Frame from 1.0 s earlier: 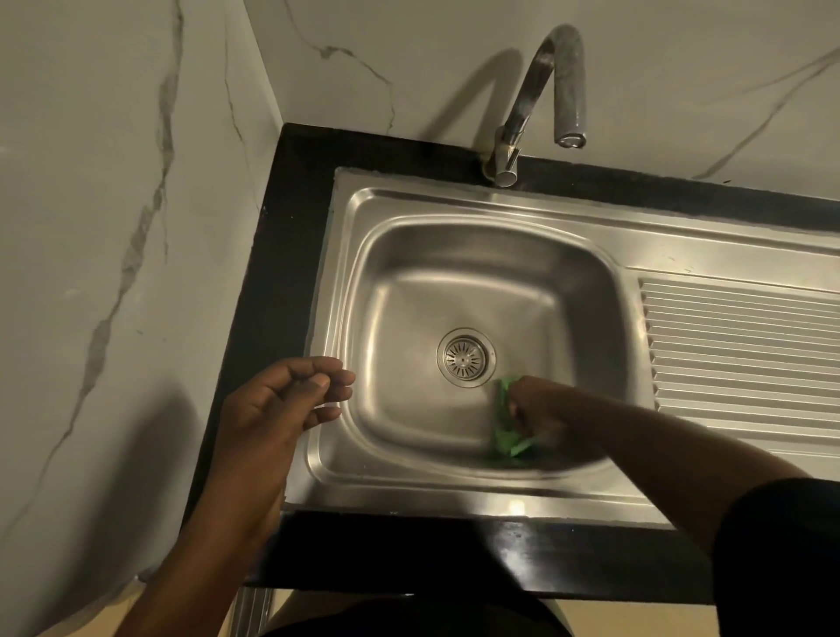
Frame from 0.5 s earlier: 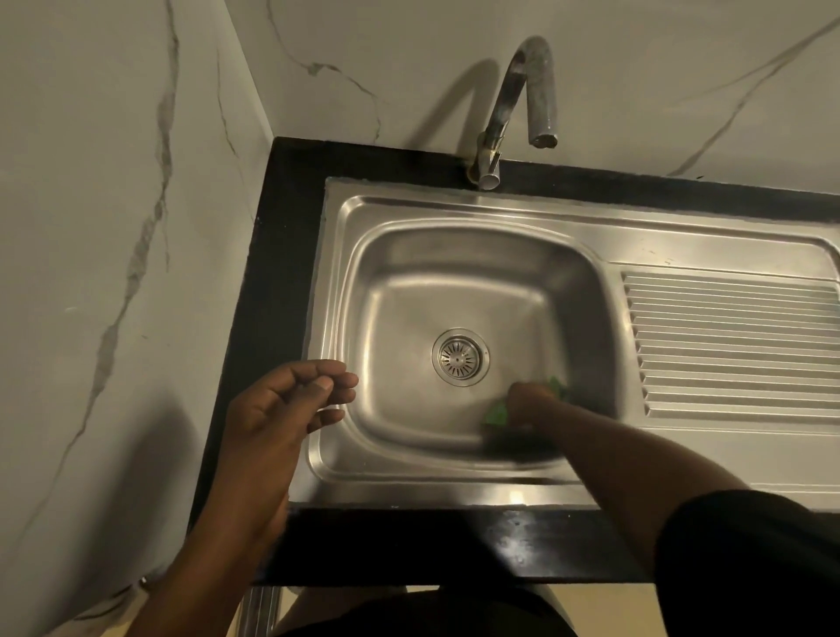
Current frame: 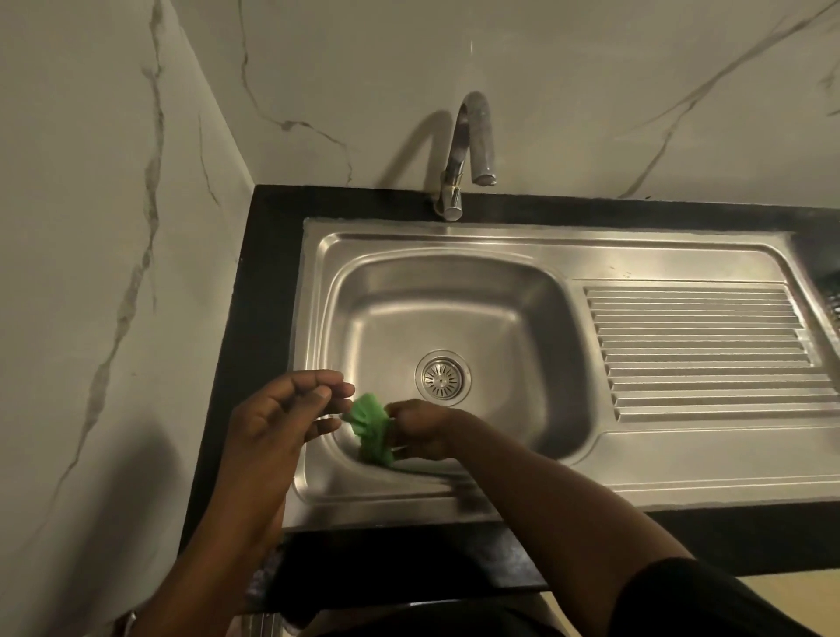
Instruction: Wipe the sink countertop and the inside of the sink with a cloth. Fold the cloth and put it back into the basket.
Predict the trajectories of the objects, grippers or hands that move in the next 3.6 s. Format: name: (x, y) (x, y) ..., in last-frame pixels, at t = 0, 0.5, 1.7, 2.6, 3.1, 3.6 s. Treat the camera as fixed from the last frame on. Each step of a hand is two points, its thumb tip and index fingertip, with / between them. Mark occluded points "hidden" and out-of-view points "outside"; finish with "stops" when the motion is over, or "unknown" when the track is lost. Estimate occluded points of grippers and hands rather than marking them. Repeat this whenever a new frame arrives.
green cloth: (370, 427) (469, 374) outside outside outside outside
left hand: (317, 394)/(338, 383) (417, 405)/(417, 377) outside outside outside outside
right hand: (394, 447)/(373, 439) (487, 373)/(460, 358) outside outside outside outside

